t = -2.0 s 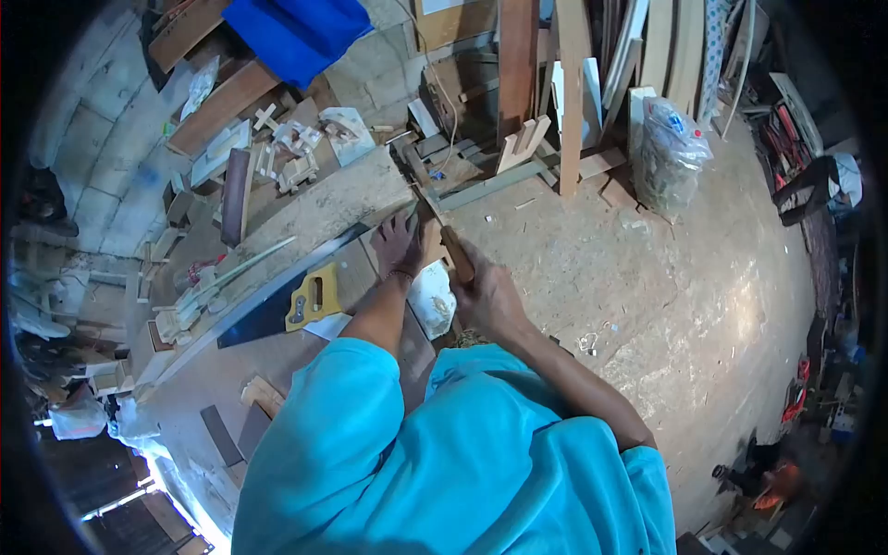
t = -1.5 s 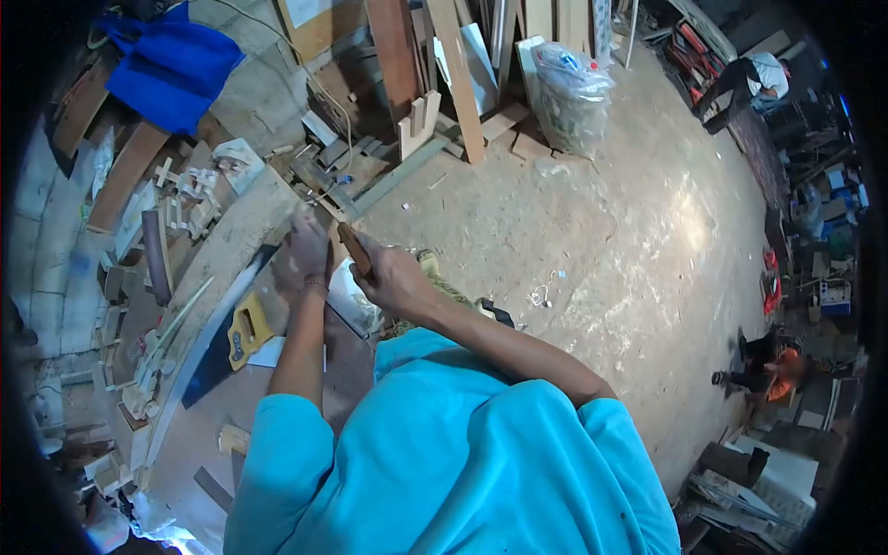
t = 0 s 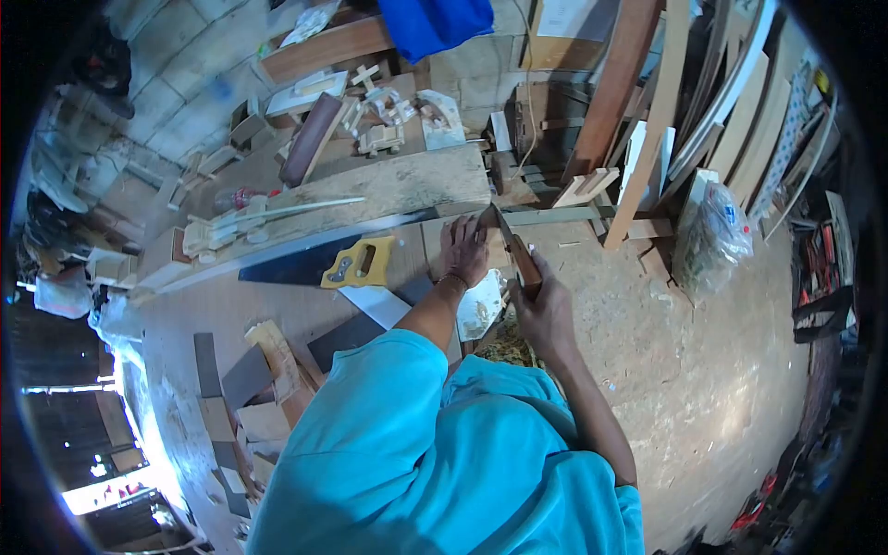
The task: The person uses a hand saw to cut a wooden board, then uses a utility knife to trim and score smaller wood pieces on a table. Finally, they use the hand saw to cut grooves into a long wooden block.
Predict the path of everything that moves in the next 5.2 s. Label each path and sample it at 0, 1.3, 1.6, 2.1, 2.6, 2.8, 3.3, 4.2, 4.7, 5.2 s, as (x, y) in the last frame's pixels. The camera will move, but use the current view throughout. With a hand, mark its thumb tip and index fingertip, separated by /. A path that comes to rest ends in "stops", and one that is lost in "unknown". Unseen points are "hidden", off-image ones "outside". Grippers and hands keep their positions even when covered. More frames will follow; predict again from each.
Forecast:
hand saw with brown wooden handle: (515, 247) (522, 171) (506, 150) (524, 250) (528, 275) (528, 263) (526, 266) (524, 257) (533, 284) (542, 304)
right hand: (514, 286)/(534, 255) (511, 116)/(518, 127) (477, 115)/(485, 123) (528, 305)/(543, 276) (529, 332)/(544, 305) (522, 318)/(543, 291) (529, 320)/(544, 296) (530, 308)/(542, 281) (539, 338)/(556, 309) (548, 365)/(567, 334)

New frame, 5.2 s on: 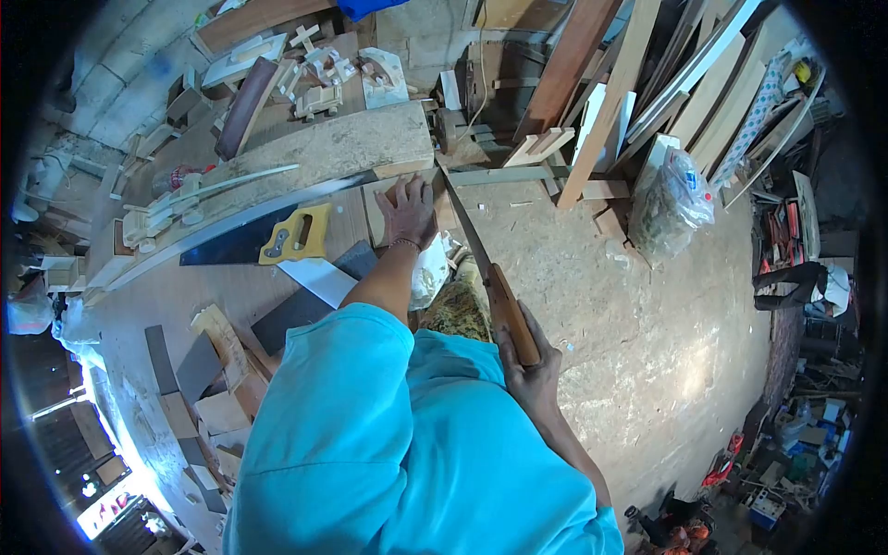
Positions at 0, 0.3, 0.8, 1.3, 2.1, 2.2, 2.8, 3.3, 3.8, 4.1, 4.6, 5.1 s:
hand saw with brown wooden handle: (490, 272) (467, 229) (484, 271) (491, 258) (507, 279) (479, 279) (495, 242) (511, 265) (514, 276) (481, 234) (492, 252) (512, 283)
left hand: (428, 212)/(425, 191) (424, 207)/(424, 186) (423, 204)/(423, 187) (424, 206)/(426, 188) (425, 209)/(424, 187) (423, 206)/(424, 184) (428, 204)/(422, 184) (425, 204)/(420, 186) (413, 199)/(412, 183) (430, 203)/(426, 183) stops
right hand: (500, 339)/(519, 304) (476, 278)/(488, 249) (497, 333)/(511, 301) (494, 319)/(513, 283) (499, 352)/(526, 306) (480, 358)/(496, 309) (486, 296)/(510, 254) (494, 336)/(522, 290) (500, 354)/(527, 304) (469, 288)/(494, 247) (485, 320)/(509, 274) (503, 359)/(529, 310)

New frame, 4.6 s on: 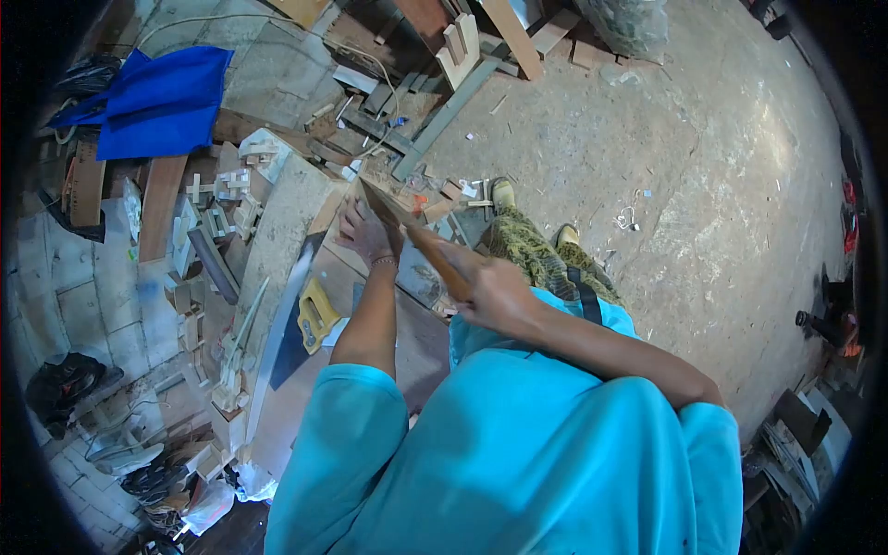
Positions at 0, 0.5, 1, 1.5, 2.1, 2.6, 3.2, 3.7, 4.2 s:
hand saw with brown wooden handle: (413, 233) (441, 253) (452, 257) (456, 252) (452, 254) (453, 258) (474, 261) (457, 247) (409, 262)
right hand: (461, 294)/(445, 238) (491, 330)/(481, 265) (500, 336)/(495, 266) (508, 331)/(499, 269) (491, 318)/(476, 257) (500, 321)/(489, 266) (521, 330)/(509, 271) (506, 312)/(492, 263) (449, 291)/(439, 258)

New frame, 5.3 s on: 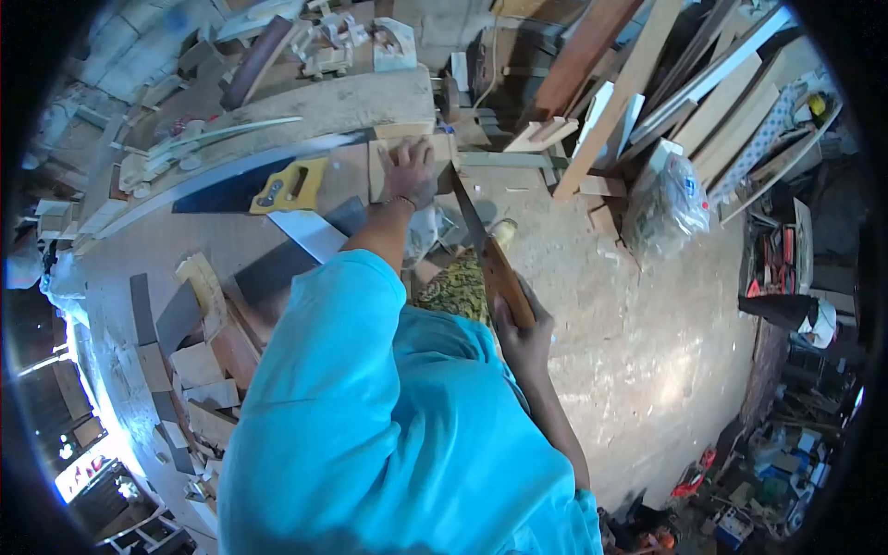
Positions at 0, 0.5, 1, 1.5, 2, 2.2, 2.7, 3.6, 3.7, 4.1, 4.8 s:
hand saw with brown wooden handle: (487, 250) (478, 214) (476, 204) (492, 199) (552, 161) (570, 152) (592, 189) (501, 517) (476, 549) outside outside
square plywood panel with one white face: (411, 168) (410, 165) (417, 163) (422, 164) (458, 126) (461, 142) (553, 245) (545, 546) outside outside outside
left hand: (427, 168)/(428, 150) (430, 171)/(430, 147) (429, 168)/(422, 139) (443, 200)/(441, 160) (433, 102)/(426, 104) (409, 117)/(405, 122) (501, 260)/(499, 247) outside outside outside outside
right hand: (496, 303)/(509, 277) (489, 248)/(498, 229) (507, 226)/(501, 218) (538, 208)/(534, 216) (602, 173)/(589, 159) (623, 171)/(606, 149) (646, 213)/(629, 198) (576, 544)/(561, 535) outside outside outside

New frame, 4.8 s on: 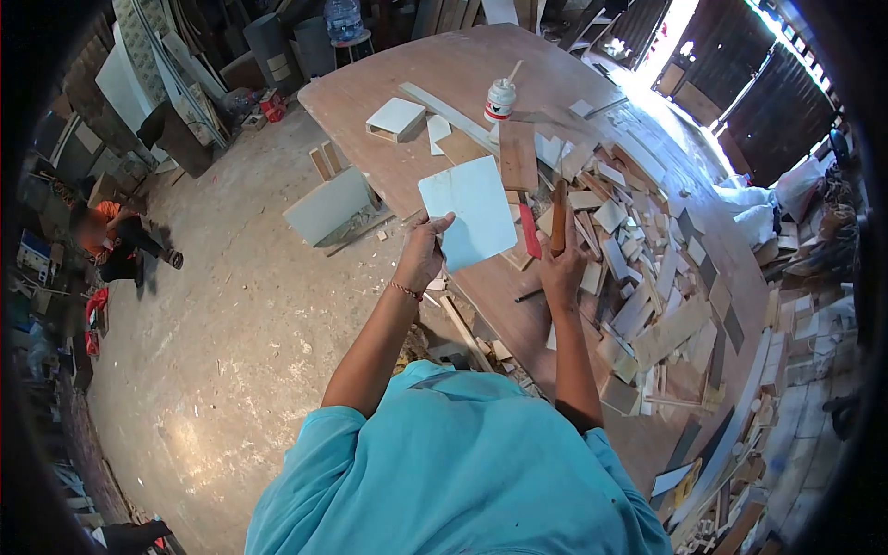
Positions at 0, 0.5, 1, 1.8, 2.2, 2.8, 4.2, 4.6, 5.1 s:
hand saw with brown wooden handle: (559, 201) (543, 173) (551, 179) (557, 191) stops
square plywood panel with one white face: (468, 212) (463, 152) (425, 112) (443, 164) stops
left hand: (452, 213)/(453, 205) (447, 142)/(450, 143) (409, 100)/(417, 103) (422, 162)/(424, 166) (427, 157)/(429, 158) (431, 163)/(433, 159) (450, 189)/(454, 197) (443, 176)/(424, 172) (432, 165)/(432, 165)
right hand: (542, 235)/(572, 205) (516, 198)/(534, 169) (521, 211)/(549, 177) (467, 171)/(467, 171) (498, 192)/(502, 191) (506, 171)/(536, 160) (527, 178)/(544, 172) (510, 200)/(524, 196) (513, 167)/(544, 160)

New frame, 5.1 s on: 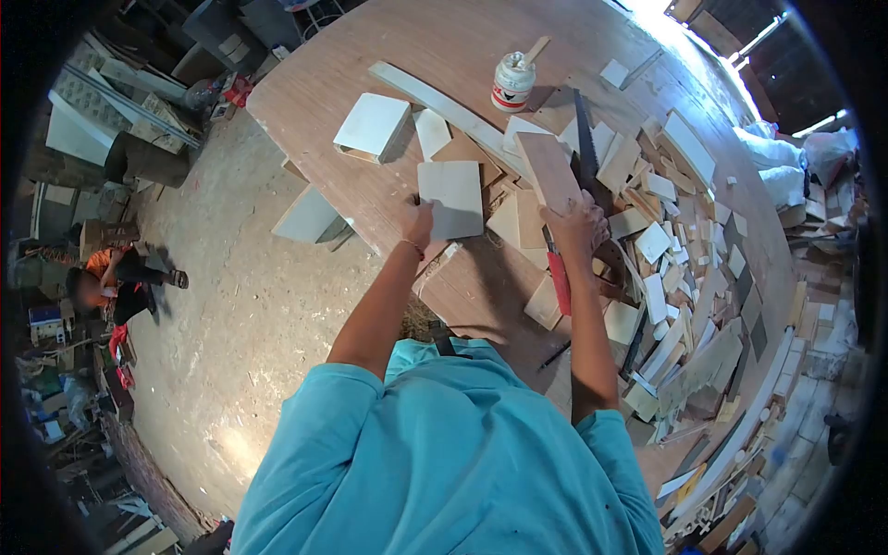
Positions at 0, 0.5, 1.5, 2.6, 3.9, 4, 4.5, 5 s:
square plywood panel with one white face: (451, 198) (397, 192) (438, 269) (431, 243) stops
long reddish-brown wooden block: (552, 178) (461, 249) (452, 238) stops
red utility knife: (558, 275) (558, 275) (545, 263) (492, 264) (488, 248) (488, 246) (490, 252) (492, 256)
left hand: (432, 201)/(431, 196) (361, 183)/(369, 176) (436, 308)/(445, 293) (440, 263)/(443, 250) stops
right hand: (543, 212)/(585, 196) (468, 276)/(488, 247) (544, 266)/(555, 250) (486, 285)/(494, 286) (482, 269)/(490, 275) (482, 267)/(489, 274) (482, 271)/(489, 276) (487, 272)/(493, 279)

